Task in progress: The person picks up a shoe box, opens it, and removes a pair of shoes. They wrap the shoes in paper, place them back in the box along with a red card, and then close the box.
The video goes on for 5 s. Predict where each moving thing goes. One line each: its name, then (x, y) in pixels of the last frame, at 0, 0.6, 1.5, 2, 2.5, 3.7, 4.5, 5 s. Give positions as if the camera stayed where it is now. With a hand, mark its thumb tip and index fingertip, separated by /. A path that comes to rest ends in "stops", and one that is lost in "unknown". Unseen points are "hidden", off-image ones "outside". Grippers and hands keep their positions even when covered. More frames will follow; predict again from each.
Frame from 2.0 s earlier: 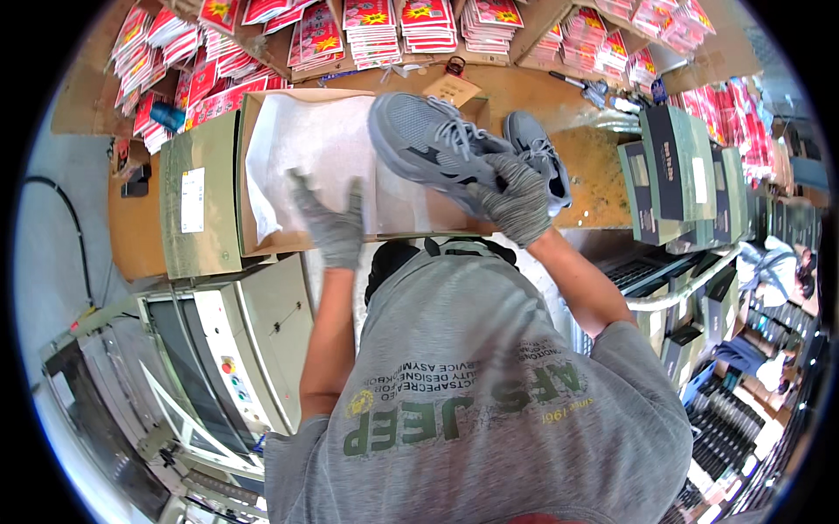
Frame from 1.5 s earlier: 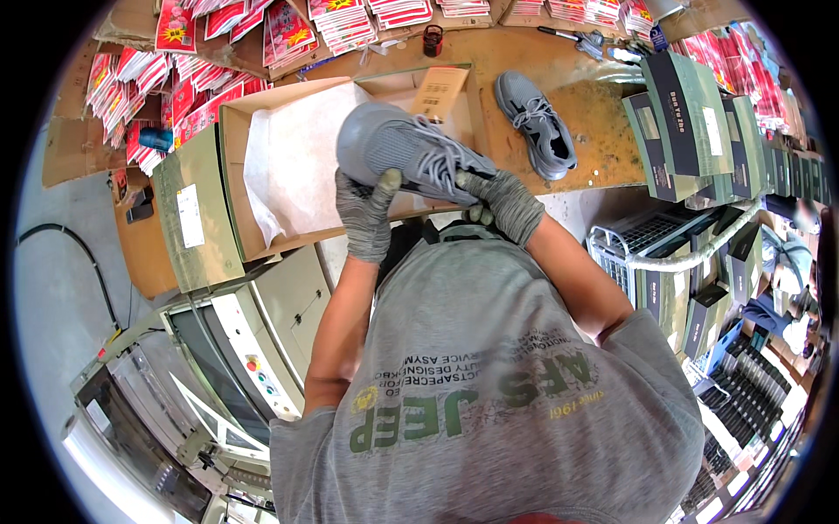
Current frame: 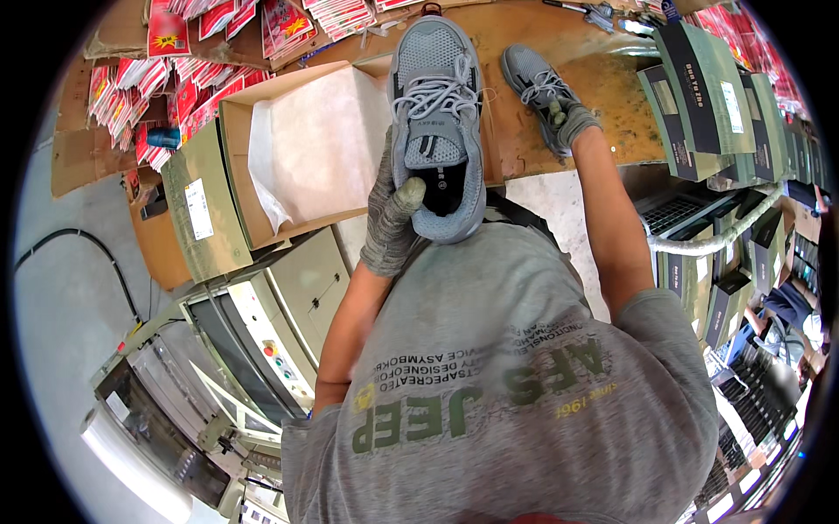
gray sneaker: (437, 128) (410, 139) (414, 104) (425, 73) (431, 75) hidden hidden hidden
gray sneaker: (540, 94) (540, 98) (492, 88) (518, 79) (510, 83) (497, 103) (465, 109) (458, 93)
white wrapping paper: (316, 148) (316, 148) (316, 148) (316, 148) (316, 148) (400, 118) (387, 133) (373, 128)
left hand: (419, 183)/(409, 123) (394, 175)/(403, 141) (419, 171)/(379, 121) (468, 201)/(378, 80) (452, 132)/(387, 81) (464, 174)/(469, 154) (382, 191)/(368, 169) (379, 189)/(372, 182)
right hand: (555, 92)/(553, 91) (576, 119)/(584, 100) (528, 151)/(528, 89) (513, 211)/(554, 87) (514, 129)/(532, 90) (478, 84)/(461, 56) (463, 147)/(476, 108) (465, 135)/(476, 96)

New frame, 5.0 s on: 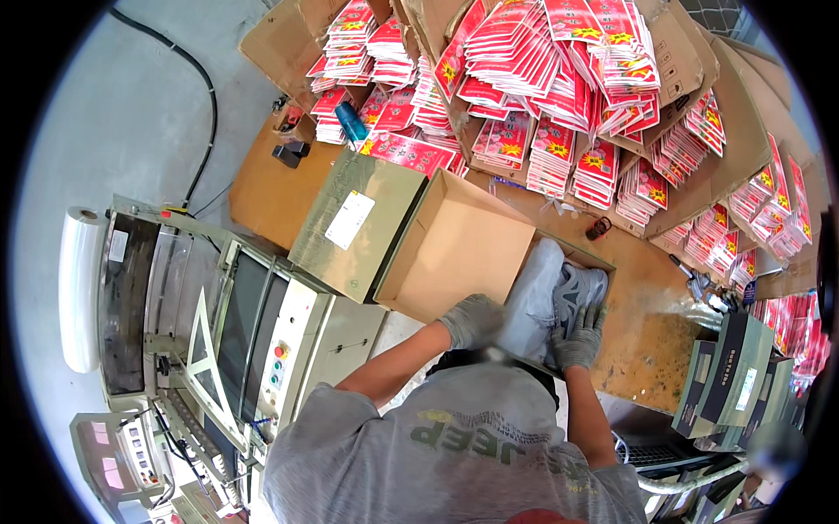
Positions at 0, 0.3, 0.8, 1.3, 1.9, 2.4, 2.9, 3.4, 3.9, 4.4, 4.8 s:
red printed card packet: (572, 16) (572, 16) (572, 16) (565, 12) (577, 73) (570, 85) (665, 39) (671, 45) (671, 45) hidden hidden
red printed card packet: hidden hidden hidden hidden hidden hidden hidden (542, 28) (529, 59) (542, 208) (622, 299)
left hand: (493, 331)/(490, 322) (492, 333)/(491, 320) (480, 230)/(488, 212) (555, 42)/(559, 35) (547, 134)/(560, 123) (545, 144)/(558, 131) (647, 59)/(642, 35) (555, 40)/(548, 36) (502, 61)/(499, 63) (481, 239)/(485, 236) (461, 329)/(465, 339)
right hand: (561, 329)/(586, 307) (557, 329)/(582, 308) (557, 333)/(583, 310) (556, 331)/(584, 309) (556, 334)/(583, 313) (557, 332)/(585, 311) (553, 326)/(578, 302) (554, 334)/(582, 312) (556, 332)/(582, 310) (569, 286)/(588, 256) (611, 321)/(636, 300)

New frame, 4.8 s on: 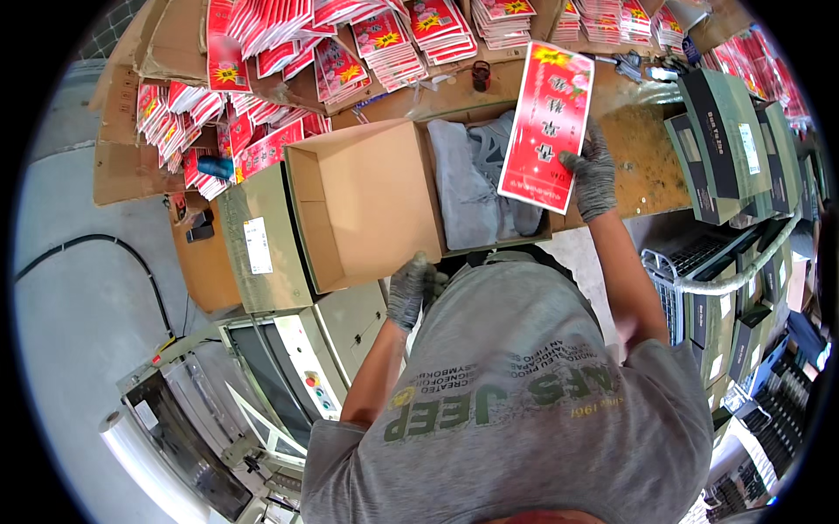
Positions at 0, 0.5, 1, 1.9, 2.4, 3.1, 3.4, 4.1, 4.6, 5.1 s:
olive green shoe box: (417, 194) (417, 193) (485, 174) (466, 192) (455, 184) stops
red printed card packet: (547, 126) (475, 177) hidden hidden hidden hidden hidden hidden hidden hidden
small red and black stamp: (481, 76) (481, 76) (481, 76) (481, 76) (481, 76) (507, 81) (521, 84) (433, 128) (526, 113) (505, 97)
left hand: (418, 256)/(431, 261) (426, 259)/(419, 252) (464, 266)/(439, 234) (422, 159)/(413, 154) (404, 181)/(402, 185) (395, 183)/(391, 194) (399, 177)/(394, 187) (401, 178)/(395, 186) (405, 183)/(398, 190) (399, 180)/(395, 193)
right hand: (551, 155)/(565, 117) (517, 206)/(544, 164) (558, 160)/(538, 159) (524, 201)/(537, 185) (495, 168)/(510, 148) (478, 90)/(494, 74) (504, 91)/(512, 95) (431, 142)/(453, 123) (527, 126)/(530, 121) (484, 89)/(499, 75)

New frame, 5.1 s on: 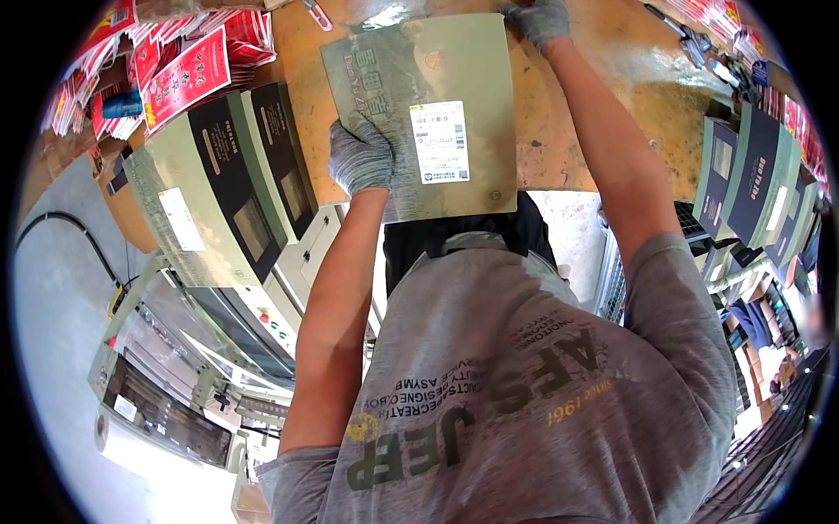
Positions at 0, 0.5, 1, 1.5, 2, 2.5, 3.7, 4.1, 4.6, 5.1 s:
olive green shoe box: (427, 117) (420, 124) (426, 127) (425, 126) (424, 126) (426, 129) (223, 279) (250, 331) (259, 328) (131, 293)
small red and black stamp: (538, 18) outside stops
left hand: (355, 116)/(348, 126) (351, 116)/(346, 124) (353, 111)/(351, 118) (375, 199)/(372, 188) (375, 194)/(378, 190) (373, 197)/(378, 194) (274, 347)/(112, 453) (306, 384)/(150, 500) (306, 366)/(143, 467) (166, 330)/(142, 346)
right hand: outside (494, 154)/(493, 109) (498, 150)/(487, 106) (497, 141)/(484, 102) (496, 144)/(485, 104) (494, 144)/(486, 103) (503, 114)/(458, 17) (556, 203)/(571, 48) (550, 245)/(514, 16) (193, 260)/(192, 158)

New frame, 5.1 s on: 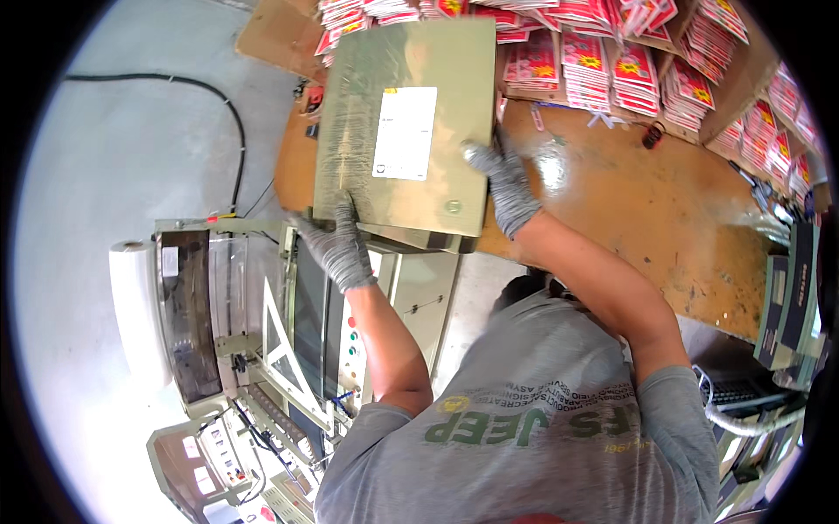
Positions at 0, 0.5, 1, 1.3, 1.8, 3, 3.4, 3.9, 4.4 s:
olive green shoe box: (406, 128) (381, 162) (387, 159) stops
olive green shoe box: (806, 291) (806, 291) (806, 291) (806, 291) (806, 291) (697, 277) (648, 237) (623, 200) (625, 181)
left hand: (351, 197)/(300, 200) (340, 239)/(352, 228) (440, 256)/(450, 254) (463, 272)/(477, 276) (486, 259)/(484, 268) (591, 252)/(593, 260) (565, 236)/(567, 244) (578, 182)/(567, 161) (586, 165)/(568, 147)
right hand: (463, 151)/(479, 121) (415, 194)/(455, 169) (636, 254)/(633, 255) (646, 360)/(645, 354) (696, 359)/(687, 364) (686, 317)/(684, 310) (653, 272)/(650, 263) (682, 254)/(693, 232) (687, 239)/(690, 222)

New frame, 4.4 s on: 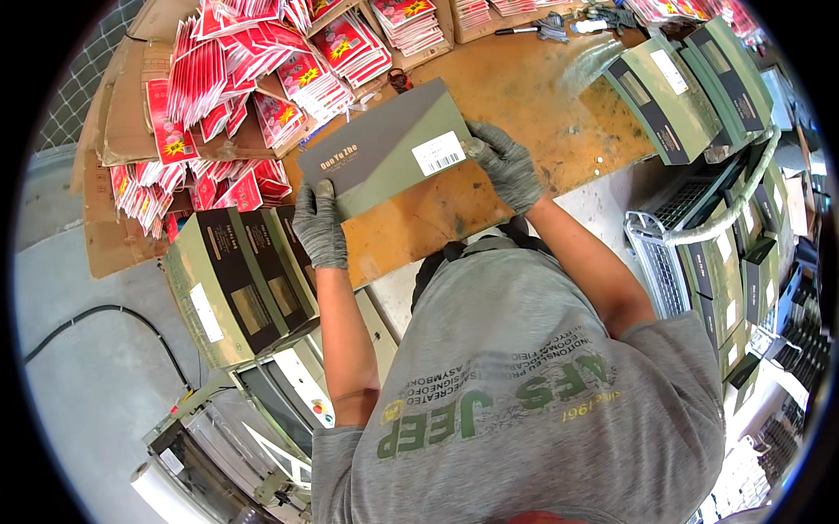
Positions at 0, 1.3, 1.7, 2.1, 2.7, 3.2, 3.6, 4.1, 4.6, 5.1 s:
olive green shoe box: (384, 149) (398, 176) (423, 181) (423, 183) (425, 183) (406, 193) (381, 188) (370, 209) stops
left hand: (325, 180)/(312, 173) (358, 232)/(340, 217) (412, 254)/(404, 246) (416, 251)/(409, 246) (418, 253)/(408, 244) (373, 258)/(367, 234) (371, 203)/(300, 156) (298, 229)/(276, 219) (418, 225)/(405, 202) (426, 210)/(395, 184)
right hand: (468, 148)/(467, 128) (504, 170)/(478, 164) (485, 204)/(479, 182) (488, 206)/(481, 185) (488, 206)/(482, 184) (490, 157)/(466, 168) (486, 123)/(439, 144) (479, 175)/(488, 160) (462, 197)/(451, 177) (437, 170)/(426, 156)

